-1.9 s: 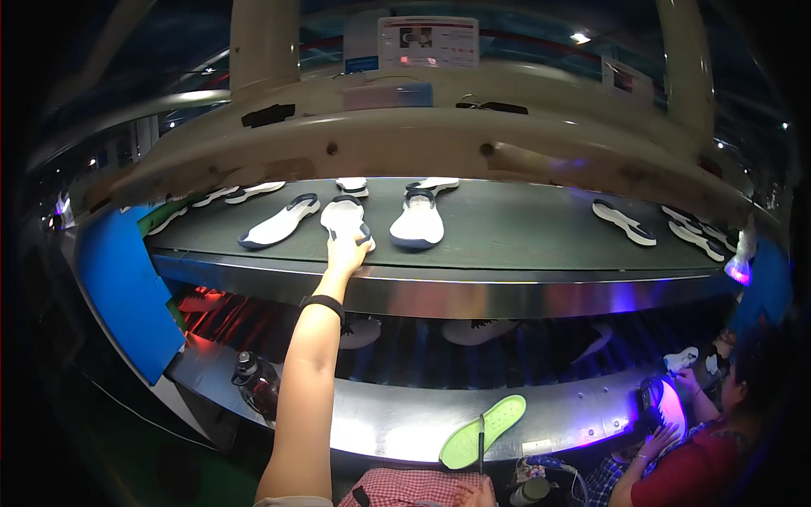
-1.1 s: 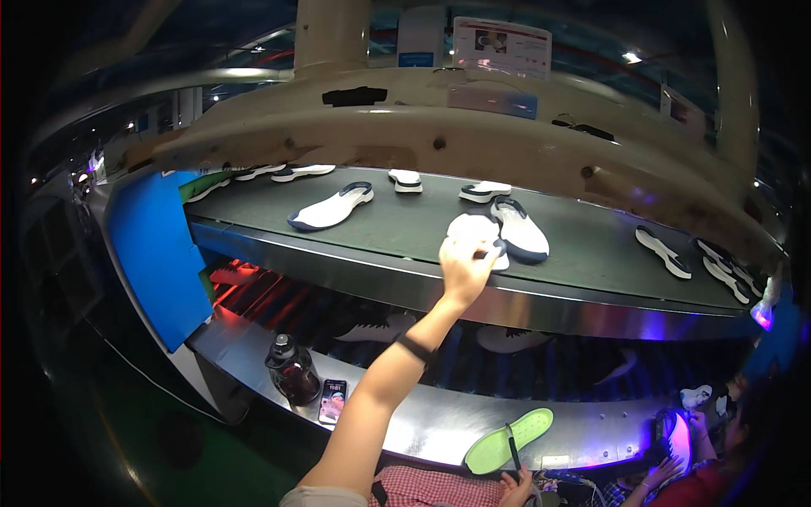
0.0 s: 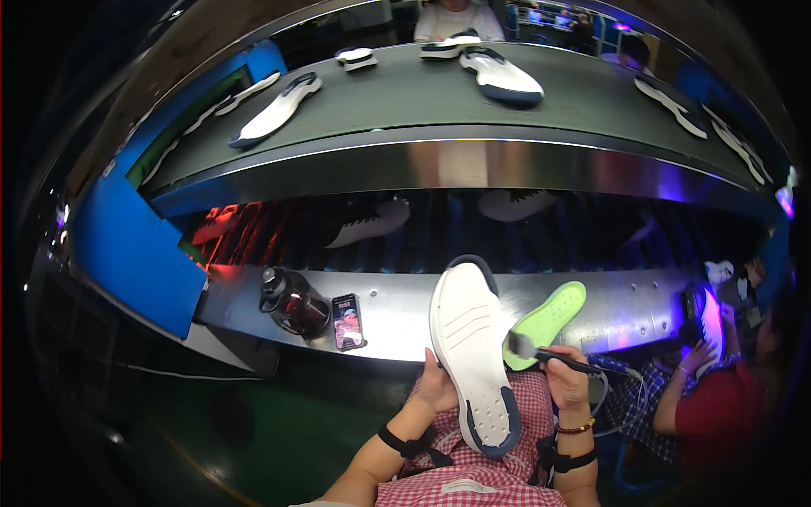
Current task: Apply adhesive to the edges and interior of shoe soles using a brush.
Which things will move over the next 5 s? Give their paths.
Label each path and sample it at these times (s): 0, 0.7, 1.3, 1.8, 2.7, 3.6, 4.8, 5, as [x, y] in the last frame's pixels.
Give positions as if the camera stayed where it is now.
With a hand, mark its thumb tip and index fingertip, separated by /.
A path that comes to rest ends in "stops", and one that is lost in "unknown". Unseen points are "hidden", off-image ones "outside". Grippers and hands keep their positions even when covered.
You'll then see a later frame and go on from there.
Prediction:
white and navy shoe sole: [474, 355] [474, 363] [476, 358] [447, 341] [470, 347] [439, 329] [418, 312] [419, 310]
black-handled glue brush: [553, 356] [509, 342] [494, 338] [506, 415] [509, 384] [519, 398] [542, 399] [555, 392]
left hand: [428, 348]/[481, 342] [423, 351]/[472, 343] [434, 346]/[475, 336] [396, 336]/[436, 316] [419, 347]/[466, 328] [388, 336]/[447, 304] [363, 336]/[424, 287] [358, 331]/[419, 281]
right hand: [552, 362]/[553, 347] [506, 344]/[501, 334] [483, 339]/[482, 326] [503, 423]/[494, 411] [493, 389]/[486, 375] [509, 408]/[504, 394] [527, 416]/[524, 399] [539, 405]/[536, 388]

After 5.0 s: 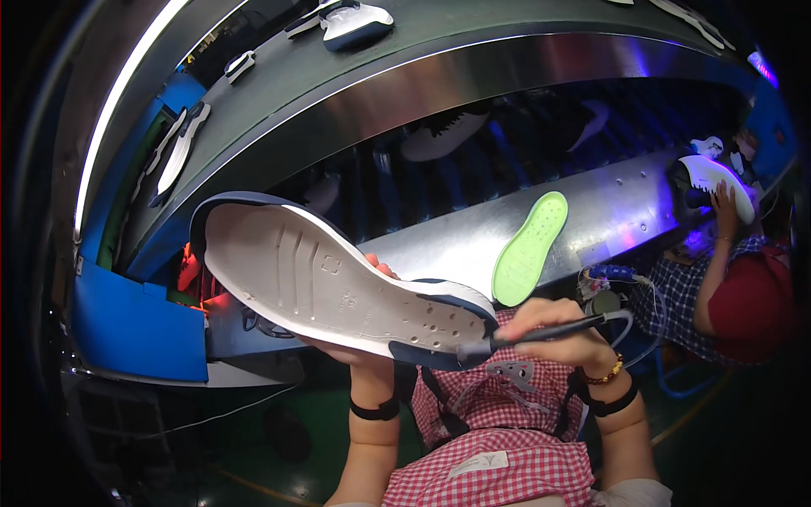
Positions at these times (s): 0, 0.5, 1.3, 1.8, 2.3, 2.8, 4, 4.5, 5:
white and navy shoe sole: [342, 286] [357, 279] [387, 223] [388, 218] [449, 194] [525, 274] [503, 310] [481, 304] [442, 294]
black-handled glue brush: [532, 336] [524, 323] [500, 319] [506, 331] [531, 357] [559, 356] [568, 336] [576, 336] [541, 325]
left hand: [290, 327]/[330, 256] [299, 306]/[331, 247] [373, 307]/[410, 257] [388, 340]/[425, 262] [401, 320]/[450, 264] [468, 317]/[488, 291] [407, 331]/[440, 331] [388, 327]/[426, 325] [387, 279]/[431, 261]
right hand: [518, 354]/[507, 337] [510, 340]/[501, 324] [487, 329]/[475, 314] [500, 338]/[489, 322] [518, 366]/[502, 349] [545, 376]/[526, 370] [566, 348]/[547, 342] [569, 345]/[551, 335] [534, 339]/[524, 319]

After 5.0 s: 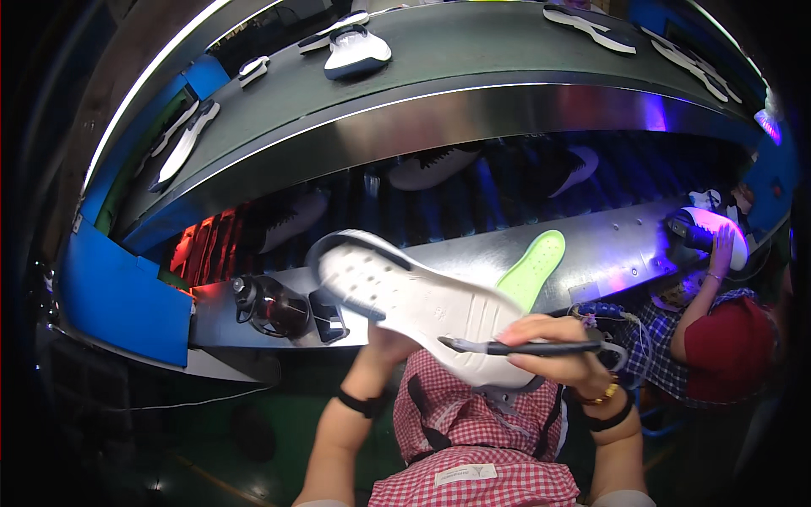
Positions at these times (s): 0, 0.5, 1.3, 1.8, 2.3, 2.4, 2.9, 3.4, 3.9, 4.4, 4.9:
white and navy shoe sole: [428, 311] [451, 333] [416, 312] [394, 307] [381, 310] [380, 308] [380, 311] [380, 284] [427, 237] [426, 226] [500, 258]
black-handled glue brush: [522, 347] [490, 325] [494, 379] [507, 378] [531, 359] [527, 375] [530, 354] [525, 340] [512, 346] [504, 372] [521, 367]
left hand: [378, 290]/[421, 278] [404, 301]/[448, 289] [349, 306]/[411, 267] [316, 316]/[384, 255] [295, 331]/[363, 253] [294, 332]/[362, 252] [291, 329]/[360, 254] [285, 292]/[348, 230] [396, 321]/[436, 285] [379, 315]/[420, 272] [424, 309]/[466, 302]
right hand: [514, 360]/[507, 340] [476, 331]/[474, 321] [479, 392]/[471, 378] [494, 392]/[487, 380] [520, 379]/[514, 365] [516, 388]/[508, 374] [522, 370]/[513, 352] [522, 356]/[511, 343] [516, 347]/[510, 333] [491, 389]/[483, 373] [510, 389]/[497, 377]

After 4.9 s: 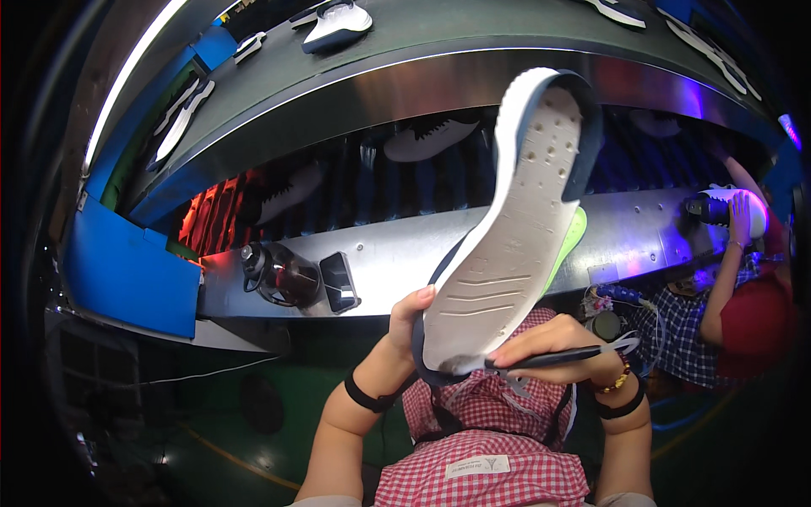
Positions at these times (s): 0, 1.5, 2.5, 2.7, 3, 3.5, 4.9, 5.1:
white and navy shoe sole: [513, 234] [510, 317] [490, 321] [490, 313] [486, 298] [518, 279] [488, 271] [509, 243]
black-handled glue brush: [530, 360] [547, 342] [613, 331] [610, 315] [629, 267] [526, 314] [526, 338] [604, 308]
left hand: [426, 289]/[474, 282] [467, 316]/[488, 330] [430, 337]/[452, 354] [428, 337]/[450, 347] [423, 309]/[453, 320] [475, 307]/[495, 316] [450, 294]/[478, 295] [443, 293]/[467, 295]
right hand: [516, 384]/[503, 370] [577, 354]/[549, 358] [615, 342]/[596, 335] [607, 327]/[593, 315] [626, 292]/[615, 266] [510, 321]/[506, 317] [525, 340]/[511, 329] [636, 303]/[620, 298]

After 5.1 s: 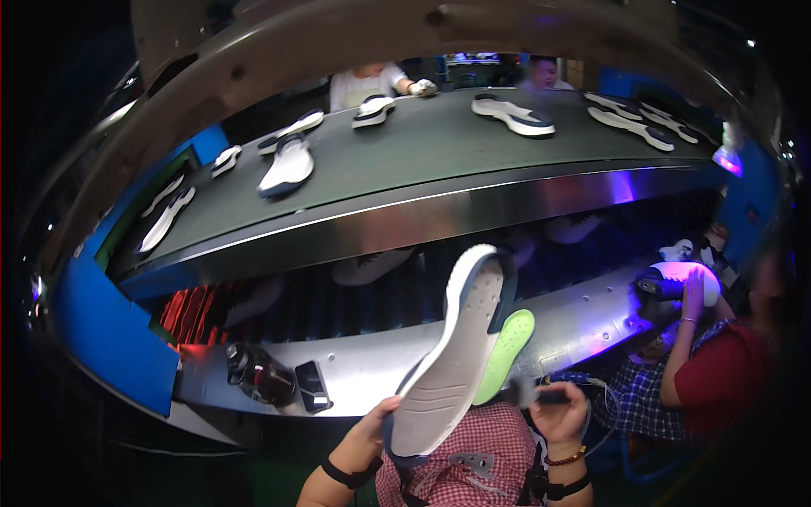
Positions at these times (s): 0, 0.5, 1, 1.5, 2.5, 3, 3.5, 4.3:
white and navy shoe sole: [454, 355] [448, 132] [448, 132] [448, 132] [448, 132] [448, 132] [443, 135] [458, 132]
black-handled glue brush: [542, 395] [558, 375] [541, 384] [555, 375] [547, 380] [524, 366] [526, 372] [507, 371]
white and navy shoe sole: [286, 167] [286, 167] [286, 167] [286, 167] [309, 158] [323, 153] [313, 159] [313, 159]
left hand: [399, 398]/[422, 398] [447, 184]/[491, 194] [428, 397]/[411, 379] [301, 194]/[259, 181] [307, 185]/[266, 181] [318, 170]/[292, 158] [470, 161]/[401, 138] [467, 150]/[416, 126]
right hand: [573, 385]/[555, 384] [583, 378]/[568, 371] [567, 383]/[552, 379] [578, 373]/[563, 370] [573, 376]/[560, 374] [552, 366]/[536, 361] [550, 372]/[534, 368] [531, 372]/[515, 368]

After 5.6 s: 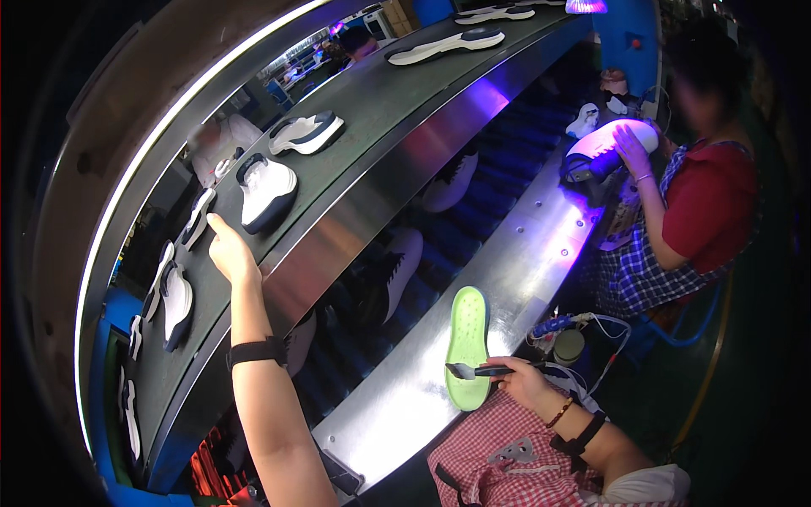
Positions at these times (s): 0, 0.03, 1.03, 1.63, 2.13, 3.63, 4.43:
left hand: [209, 212]/[238, 241] [210, 212]/[239, 241] [220, 222]/[251, 231] [211, 229]/[244, 240] [212, 228]/[243, 239] [327, 168]/[335, 191] [334, 163]/[342, 185]
right hand: [505, 361]/[489, 362] [506, 361]/[490, 361] [515, 361]/[500, 364] [515, 366]/[500, 369] [514, 367]/[499, 370] [535, 339]/[523, 346] [540, 334]/[522, 341]

